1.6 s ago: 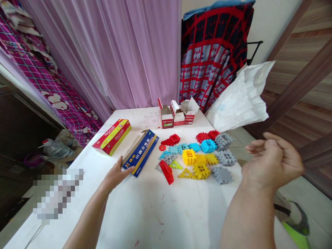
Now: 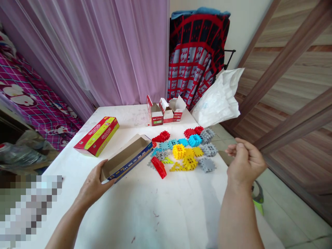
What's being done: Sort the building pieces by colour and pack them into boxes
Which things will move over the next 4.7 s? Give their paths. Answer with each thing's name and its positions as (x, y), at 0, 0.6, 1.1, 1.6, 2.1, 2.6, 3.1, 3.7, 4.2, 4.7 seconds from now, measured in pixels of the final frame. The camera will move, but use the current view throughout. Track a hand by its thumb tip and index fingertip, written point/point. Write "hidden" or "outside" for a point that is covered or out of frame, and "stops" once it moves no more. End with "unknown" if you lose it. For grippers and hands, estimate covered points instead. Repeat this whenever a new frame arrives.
grey building piece: (207, 165) (207, 164) (205, 164) (206, 164) (206, 163) (207, 164) (207, 164) (208, 164) (209, 164) (215, 165)
left hand: (113, 177)/(107, 161) (114, 171)/(103, 157) (117, 171)/(105, 156) (116, 171)/(108, 158) (117, 170)/(107, 157) (117, 171)/(107, 158) (117, 171)/(107, 159) (114, 172)/(105, 160) (115, 172)/(106, 160) (117, 174)/(108, 161)
right hand: (238, 145)/(235, 140) (203, 166)/(212, 157) (200, 166)/(211, 157) (201, 166)/(212, 158) (202, 166)/(212, 158) (203, 166)/(213, 158) (203, 166)/(213, 158) (204, 166)/(214, 159) (204, 166)/(215, 159) (207, 165)/(220, 158)

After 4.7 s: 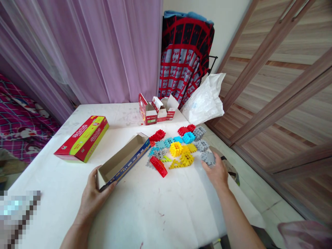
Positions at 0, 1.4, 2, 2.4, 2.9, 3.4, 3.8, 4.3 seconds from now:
grey building piece: (208, 158) (130, 157) (126, 158) (168, 145) (206, 162) stops
left hand: (114, 179)/(101, 166) (124, 181)/(110, 169) (125, 179)/(110, 167) (121, 179)/(105, 168) stops
right hand: (201, 160)/(212, 152) (126, 166)/(128, 149) (122, 167)/(125, 150) (164, 152)/(171, 137) (203, 165)/(210, 157) (206, 156)/(212, 149) (197, 144)/(203, 138) (202, 143)/(206, 136)

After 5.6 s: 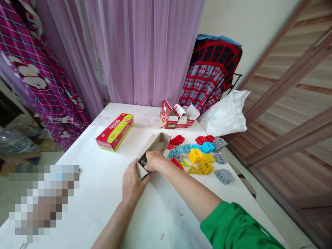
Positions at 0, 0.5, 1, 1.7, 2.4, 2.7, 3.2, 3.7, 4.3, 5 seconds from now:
left hand: (148, 172)/(137, 159) (148, 173)/(137, 160) (148, 172)/(136, 159) (147, 172)/(133, 159) (146, 172)/(130, 161) (145, 173)/(130, 161) (145, 173)/(130, 161) (146, 172)/(130, 161) (145, 173)/(131, 161) (145, 175)/(133, 161)

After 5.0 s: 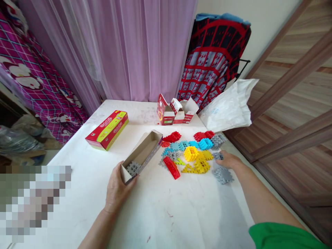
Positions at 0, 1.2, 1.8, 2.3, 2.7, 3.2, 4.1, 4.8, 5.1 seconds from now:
grey building piece: (218, 156) (179, 140) (146, 148) (144, 157) stops
grey building piece: (218, 140) (218, 140) (218, 140) (218, 140) (218, 140) (218, 139) (217, 137) (164, 131) (152, 141)
right hand: (216, 161)/(218, 154) (179, 147)/(174, 137) (147, 155)/(149, 144) (146, 165)/(148, 155) (147, 167)/(147, 158) (186, 126)/(184, 125) (216, 141)/(217, 133) (163, 137)/(159, 127) (153, 148)/(150, 137)

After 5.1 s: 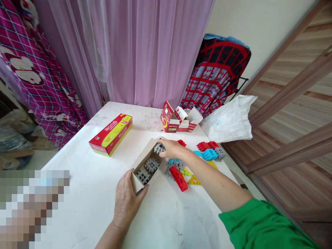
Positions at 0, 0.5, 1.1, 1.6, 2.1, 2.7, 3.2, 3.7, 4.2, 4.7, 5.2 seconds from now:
grey building piece: (160, 148) (157, 154) (156, 157) (155, 158) (156, 158) (158, 158) (159, 159) (159, 157) stops
right hand: (161, 156)/(157, 144) (158, 160)/(159, 152) (160, 165)/(157, 157) (159, 166)/(158, 157) (156, 165)/(160, 157) (163, 158)/(164, 150) (166, 160)/(164, 150) (165, 156)/(164, 155) (164, 165)/(163, 159) (164, 166)/(162, 157) (198, 153)/(198, 154)

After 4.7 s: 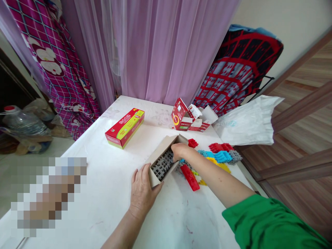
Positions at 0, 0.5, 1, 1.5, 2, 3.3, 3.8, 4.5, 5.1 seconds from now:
grey building piece: (235, 156) (235, 156) (235, 156) (235, 156) (235, 156) (237, 154) (213, 142) (171, 147) (171, 147)
left hand: (159, 180)/(150, 164) (158, 178)/(147, 162) (159, 176)/(144, 160) (159, 177)/(144, 161) (159, 177)/(144, 161) (158, 178)/(144, 161) (157, 179)/(144, 162) (157, 178)/(147, 163) (159, 179)/(150, 165)
right hand: (176, 163)/(173, 154) (213, 154)/(212, 155) (241, 196)/(241, 179) (240, 193)/(237, 181) (241, 173)/(242, 164) (236, 157)/(239, 153) (214, 150)/(215, 141) (172, 152)/(171, 143) (173, 151)/(172, 141)

